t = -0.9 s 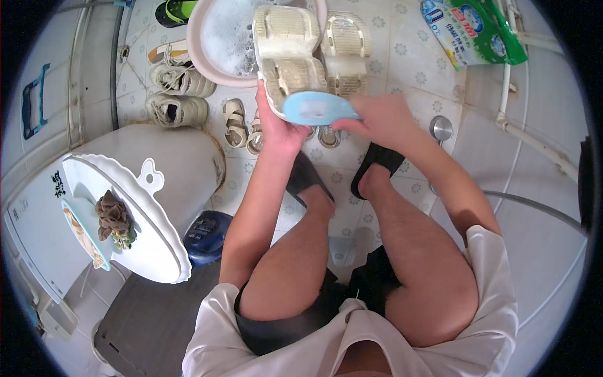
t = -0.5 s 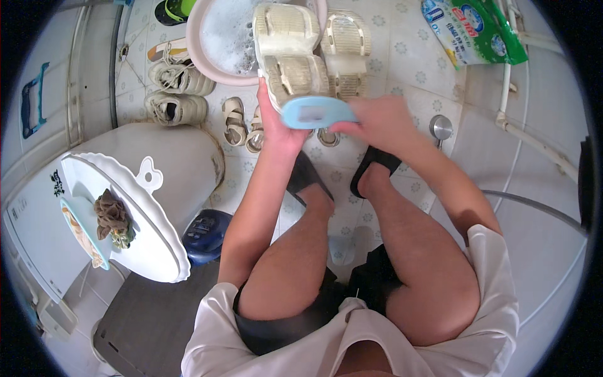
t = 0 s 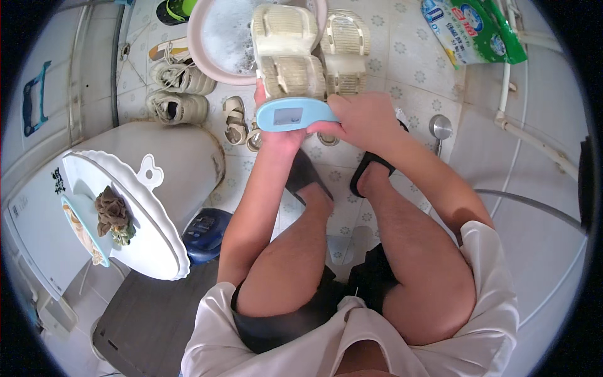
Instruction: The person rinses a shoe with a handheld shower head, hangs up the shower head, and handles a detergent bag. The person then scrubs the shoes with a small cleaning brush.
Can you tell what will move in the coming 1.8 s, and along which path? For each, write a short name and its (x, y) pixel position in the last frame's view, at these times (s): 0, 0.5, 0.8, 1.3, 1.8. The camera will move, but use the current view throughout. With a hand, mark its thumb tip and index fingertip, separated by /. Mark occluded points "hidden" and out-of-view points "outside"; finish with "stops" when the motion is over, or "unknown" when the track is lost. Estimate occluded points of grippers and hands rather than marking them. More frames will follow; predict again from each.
light blue cleaning brush: (297, 114) (319, 113) (287, 116) (312, 110) (339, 97)
right hand: (317, 131)/(336, 113) (330, 131)/(343, 114) (306, 133)/(326, 111) (323, 131)/(344, 114) (344, 115)/(361, 111)

